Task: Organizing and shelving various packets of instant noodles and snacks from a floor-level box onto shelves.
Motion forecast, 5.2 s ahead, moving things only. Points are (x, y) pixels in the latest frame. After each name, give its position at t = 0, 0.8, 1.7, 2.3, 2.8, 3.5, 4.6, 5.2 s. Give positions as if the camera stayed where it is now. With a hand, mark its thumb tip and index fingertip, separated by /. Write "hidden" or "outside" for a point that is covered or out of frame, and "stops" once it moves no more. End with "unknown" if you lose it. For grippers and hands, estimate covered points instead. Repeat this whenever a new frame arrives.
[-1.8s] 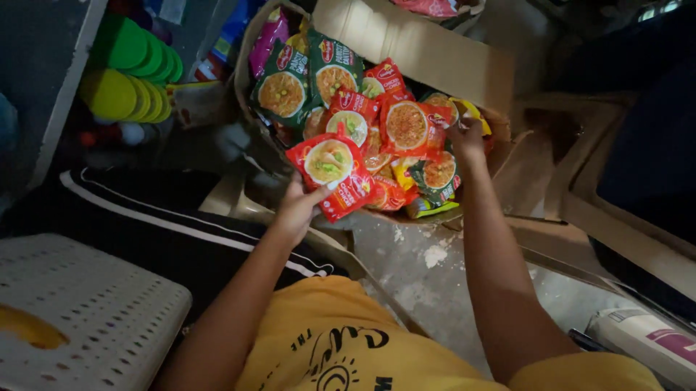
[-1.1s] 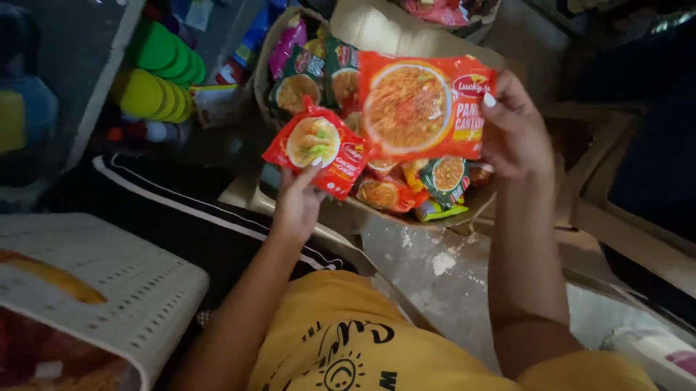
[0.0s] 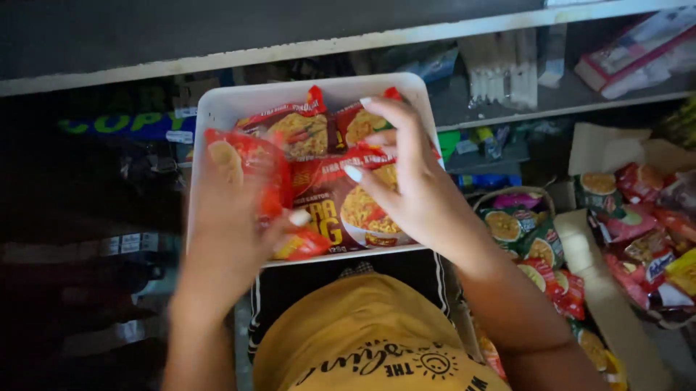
red chicken noodle soup packet: (246, 169) hidden hidden hidden hidden hidden (279, 237) (279, 237)
red chicken noodle soup packet: (498, 266) (498, 266) (444, 281) (459, 274) (467, 289) (504, 288) (316, 249) (247, 183)
green pancit canton packet: (527, 229) (527, 229) (527, 229) (526, 264) (479, 310) hidden (286, 197) (242, 261)
dark red spicy pancit canton packet: (533, 286) (533, 286) (533, 286) (533, 286) (524, 319) (556, 260) (369, 220) (388, 188)
left hand: (302, 220)/(278, 160) (528, 261)/(548, 226) (467, 277)/(468, 262) (469, 262)/(471, 256) (482, 275)/(483, 272) (509, 278)/(513, 260) (316, 262)/(300, 194) (223, 176)/(192, 122)
right hand: (352, 170)/(374, 103) (583, 271)/(600, 261) (519, 265)/(517, 265) (536, 289)/(539, 281) (535, 340)/(523, 351) (562, 304)/(564, 301) (389, 239)/(391, 191) (414, 191)/(406, 157)

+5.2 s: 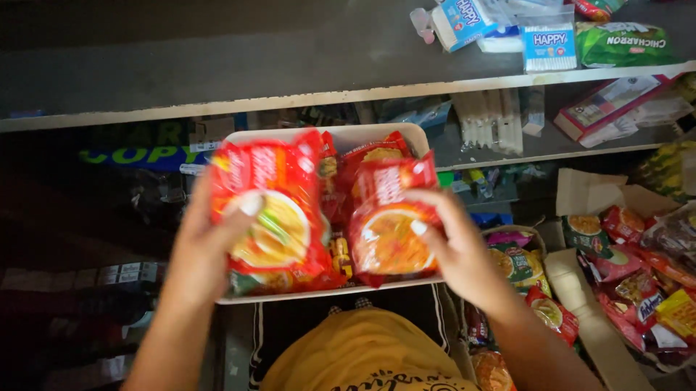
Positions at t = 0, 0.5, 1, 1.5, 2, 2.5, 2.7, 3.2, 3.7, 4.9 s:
red chicken noodle soup packet: (292, 263) (292, 263) (292, 263) (292, 263) (292, 263) (292, 263) (308, 240) (308, 248) hidden (214, 86)
orange pancit canton packet: hidden hidden (301, 282) (301, 282) (301, 282) (301, 282) (300, 265) (305, 270) (245, 56) (244, 74)
red chicken noodle soup packet: (270, 212) (270, 229) (196, 102) (309, 235) (388, 73) (378, 55) stops
green pancit canton packet: (261, 281) (236, 270) (253, 219) (296, 162) (384, 125) (362, 93) stops
dark red spicy pancit canton packet: (394, 220) (373, 172) (477, 93) (444, 44) (446, 81) stops
maroon Xtra Big noodle packet: (341, 255) (341, 255) (341, 255) (341, 255) (341, 255) (341, 255) (341, 255) (382, 251) (373, 76) hidden
left hand: (251, 205)/(228, 158) (272, 206)/(272, 167) (183, 91)/(172, 68) (326, 241)/(310, 169) (377, 63)/(355, 44) (367, 185)/(347, 155) (299, 288)/(318, 206) (296, 297)/(313, 214) (222, 45)/(197, 30) unknown
right hand: (417, 224)/(410, 194) (416, 162)/(402, 133) (510, 99)/(530, 60) (480, 52)/(480, 15) (471, 74)/(471, 52) (426, 165)/(419, 149) (402, 254)/(386, 215) (416, 244)/(404, 221) (413, 72)/(419, 48) unknown

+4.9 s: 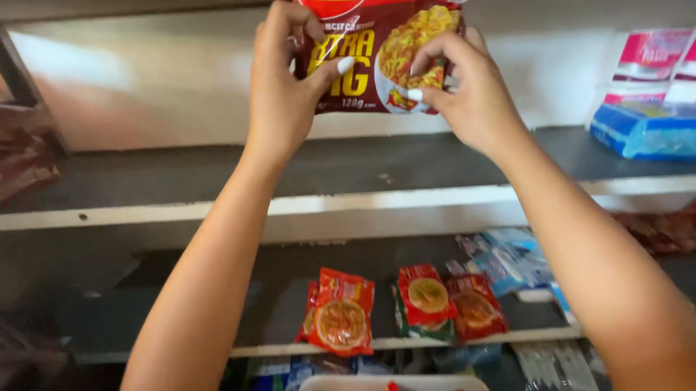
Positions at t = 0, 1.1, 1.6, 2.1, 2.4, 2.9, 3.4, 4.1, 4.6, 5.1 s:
maroon Xtra Big noodle packet: (378, 54) (365, 126) (375, 128) hidden hidden hidden hidden hidden (387, 144) (387, 144)
maroon Xtra Big noodle packet: (367, 381) (367, 381) (367, 381) (367, 381) (367, 381) outside outside (483, 151) (390, 68) (378, 123)
left hand: (344, 65)/(309, 39) (337, 127)/(336, 108) (348, 97)/(355, 77) (349, 315)/(351, 286) outside outside outside (361, 192)/(358, 180) (355, 81)/(354, 71) (341, 140)/(341, 133)
right hand: (419, 98)/(424, 71) (392, 141)/(393, 118) (403, 131)/(395, 117) (470, 312)/(457, 287) outside outside (455, 383)/(459, 373) (535, 163)/(673, 133) (418, 87)/(419, 65) (410, 158)/(404, 121)

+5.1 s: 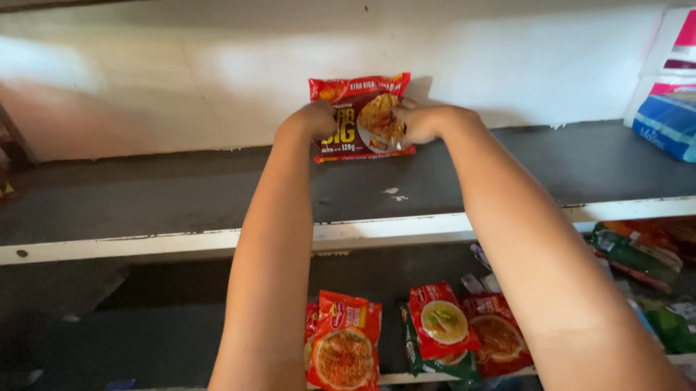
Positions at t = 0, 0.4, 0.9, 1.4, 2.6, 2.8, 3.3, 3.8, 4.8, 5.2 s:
maroon Xtra Big noodle packet: (361, 117) (363, 176) (363, 176) (363, 176) (363, 176) (363, 176) (363, 176) hidden hidden hidden
red Xtra Big noodle packet: outside outside outside outside (449, 188) (394, 32) (367, 111) (384, 159) stops
left hand: (326, 131)/(327, 124) (353, 126)/(342, 96) outside outside (336, 182)/(307, 157) (330, 92)/(313, 57) (345, 123)/(331, 107) (344, 127)/(336, 83) outside outside
right hand: (398, 150)/(392, 110) (457, 128)/(453, 99) outside outside (514, 165)/(560, 120) (458, 79)/(453, 41) (409, 123)/(395, 102) (421, 126)/(405, 96) outside outside

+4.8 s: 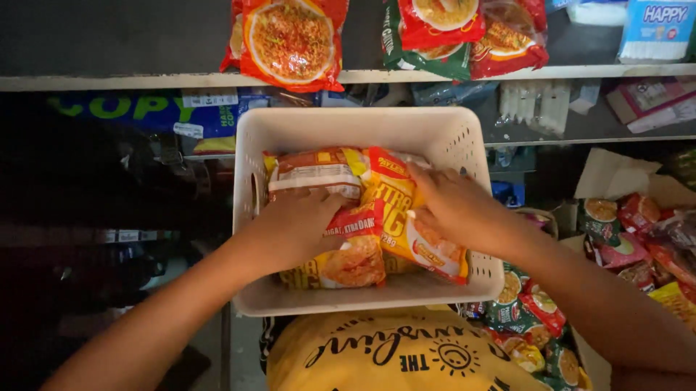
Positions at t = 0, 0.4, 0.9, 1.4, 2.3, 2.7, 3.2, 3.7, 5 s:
yellow Xtra Big noodle packet: (413, 217) (410, 210) outside hidden hidden hidden hidden hidden hidden
yellow Xtra Big noodle packet: (335, 256) (335, 256) (335, 256) (335, 256) (335, 256) (335, 256) (328, 282) (367, 222) outside
left hand: (342, 245)/(342, 201) (385, 232)/(380, 162) outside unknown
right hand: (416, 215)/(413, 161) (419, 226)/(407, 182) (589, 89)/outside unknown

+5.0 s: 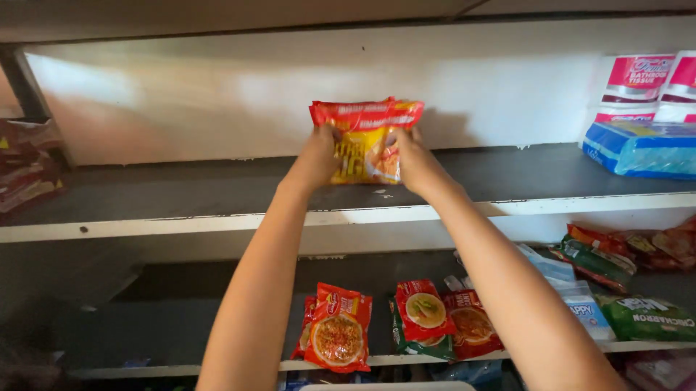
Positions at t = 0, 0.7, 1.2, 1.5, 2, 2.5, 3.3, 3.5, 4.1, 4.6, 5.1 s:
yellow Xtra Big noodle packet: (365, 141) (366, 175) (366, 175) (366, 175) (366, 175) (366, 175) (366, 175) (366, 175) hidden hidden hidden
yellow and red cheesy Xtra Big noodle packet: outside outside outside outside outside outside (385, 134) (376, 150) hidden hidden hidden
left hand: (337, 155)/(335, 131) (385, 295)/(381, 269) outside outside outside (358, 375)/(352, 368) (351, 169)/(341, 139) (347, 189)/(340, 156) (375, 386)/(384, 360) outside outside
right hand: (402, 160)/(392, 136) (449, 285)/(445, 274) outside outside outside (447, 385)/(440, 359) (411, 149)/(457, 90) (410, 162)/(423, 114) (414, 356)/(407, 350) outside outside/(391, 379)

